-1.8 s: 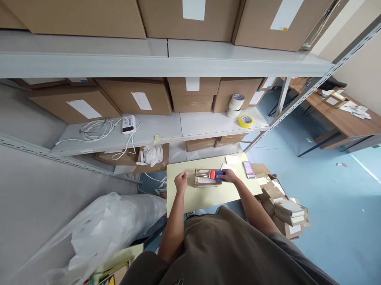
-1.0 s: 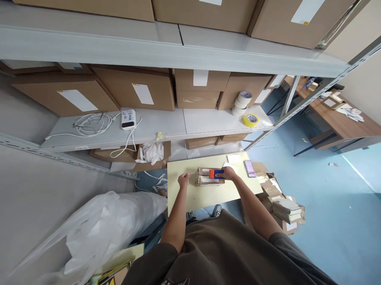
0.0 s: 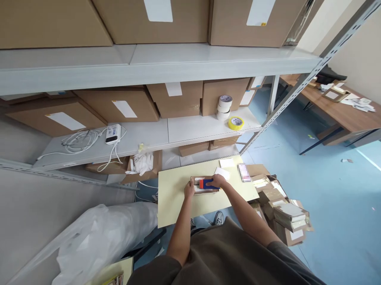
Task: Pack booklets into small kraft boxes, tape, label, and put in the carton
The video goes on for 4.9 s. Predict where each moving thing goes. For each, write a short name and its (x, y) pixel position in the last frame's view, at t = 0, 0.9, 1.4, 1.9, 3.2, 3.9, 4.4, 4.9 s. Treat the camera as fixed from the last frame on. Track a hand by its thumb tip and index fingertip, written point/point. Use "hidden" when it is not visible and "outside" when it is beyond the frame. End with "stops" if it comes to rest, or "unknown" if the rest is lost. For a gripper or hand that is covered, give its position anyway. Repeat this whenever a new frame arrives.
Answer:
orange and blue tape dispenser: (207, 184) (233, 181) (192, 183) (201, 184) (191, 182) (237, 184) (210, 181) (191, 180)
small kraft box: (205, 186) (203, 183) (185, 187) (198, 190) hidden (209, 182) (197, 182) (190, 184)
left hand: (192, 179)/(195, 183) (191, 180)/(192, 183) (175, 178)/(178, 180) (192, 179)/(194, 183) unknown
right hand: (206, 185)/(211, 183) (230, 182)/(237, 181) (192, 184)/(199, 182) (202, 185)/(208, 180) (192, 184)/(198, 181) (232, 185)/(239, 185) (211, 181)/(216, 182) (190, 182)/(196, 176)

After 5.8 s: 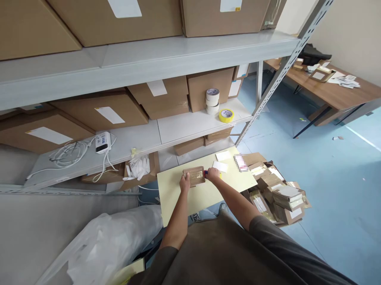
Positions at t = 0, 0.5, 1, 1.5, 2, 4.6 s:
orange and blue tape dispenser: (208, 173) (227, 178) (228, 181) stops
white label sheet: (220, 166) (220, 166) (220, 166) (220, 166) (220, 166) (222, 155)
left hand: (187, 174)/(188, 177) (186, 175)/(186, 177) (187, 175)/(187, 177) (186, 175)/(187, 176) (194, 186)/(190, 178) unknown
right hand: (208, 176)/(209, 174) (227, 181)/(227, 182) (203, 179)/(202, 174) (202, 175)/(200, 175) (201, 179)/(201, 177) (226, 162)/(223, 157)

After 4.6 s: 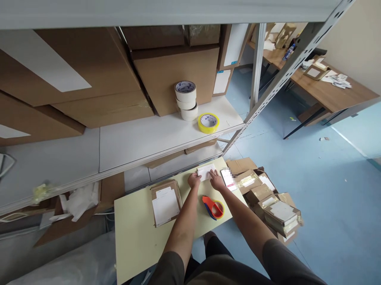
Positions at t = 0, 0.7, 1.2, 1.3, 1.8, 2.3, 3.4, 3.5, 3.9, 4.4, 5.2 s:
white adhesive label: (207, 171) (205, 174) (206, 172) (208, 171) (222, 171) (230, 168) (185, 184) (190, 189) (196, 205) (148, 202) outside
label backing paper: hidden hidden hidden hidden hidden hidden hidden hidden hidden (197, 197) (44, 233)
right hand: (212, 180)/(209, 172) (212, 172)/(212, 169) (212, 168)/(214, 171) (214, 168)/(217, 171) (233, 165)/(234, 167) (243, 167)/(244, 168) (200, 202)/(199, 201) (202, 201)/(201, 200) (204, 210)/(205, 208) (203, 196)/(210, 197) (33, 237)/(51, 229)

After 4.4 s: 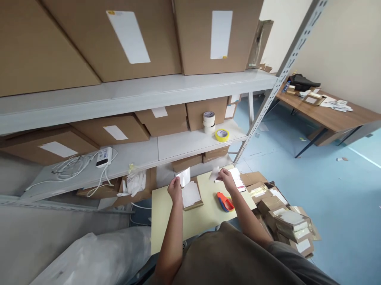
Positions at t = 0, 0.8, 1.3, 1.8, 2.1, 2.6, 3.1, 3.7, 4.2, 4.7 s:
small kraft box: (191, 193) (191, 193) (191, 193) (191, 193) (191, 193) (191, 193) (191, 193) (179, 197) (191, 188) (252, 195)
white adhesive label: (184, 177) (98, 227) (137, 199) (178, 189) (184, 188) (187, 188) (187, 186) hidden hidden hidden
label backing paper: (215, 174) (127, 190) hidden hidden hidden hidden hidden hidden hidden hidden
left hand: (178, 177)/(179, 177) (88, 233)/(98, 227) (146, 208)/(145, 207) (177, 198)/(174, 199) (181, 196)/(178, 196) (183, 196)/(182, 195) (188, 190)/(185, 184) (174, 193)/(171, 188) (189, 191)/(185, 179) (247, 201)/(244, 189)
right hand: (218, 172)/(223, 175) (123, 190)/(129, 190) (145, 202)/(147, 208) (181, 197)/(183, 200) (187, 196)/(190, 190) (190, 196)/(192, 193) unknown

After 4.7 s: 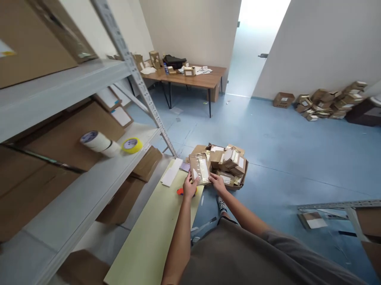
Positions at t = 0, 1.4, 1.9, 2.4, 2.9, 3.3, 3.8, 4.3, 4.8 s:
orange and blue tape dispenser: (181, 192) (181, 192) (181, 192) (181, 192) (181, 192) (181, 192) (191, 190) (178, 188) (144, 203)
small kraft box: (200, 168) (216, 159) (214, 157) (231, 158) stops
left hand: (198, 177)/(191, 170) (221, 159)/(213, 161) (210, 160)/(205, 160) (184, 176)/(178, 174) (143, 217)/(135, 213) (166, 216)/(161, 212) (185, 217)/(182, 215) (172, 213)/(170, 211) (116, 252)/(117, 238)
right hand: (208, 177)/(207, 173) (227, 150)/(225, 147) (222, 143)/(220, 141) (190, 162)/(187, 159) (164, 194)/(159, 187) (184, 190)/(181, 182) (191, 197)/(190, 195) (184, 194)/(179, 187) (151, 213)/(151, 209)

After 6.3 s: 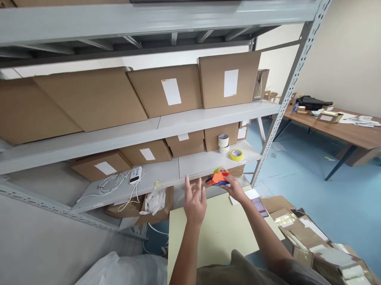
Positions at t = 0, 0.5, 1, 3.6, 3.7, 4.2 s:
orange and blue tape dispenser: (218, 178) (219, 160) (220, 159) (222, 162) stops
tan booklet with colorful logo: hidden hidden hidden outside outside (195, 233)
left hand: (203, 188)/(197, 177) (203, 186)/(192, 175) (202, 194)/(196, 185) unknown
right hand: (220, 185)/(220, 178) (224, 163)/(221, 159) (220, 166)/(218, 158) outside outside (207, 237)/(203, 225)

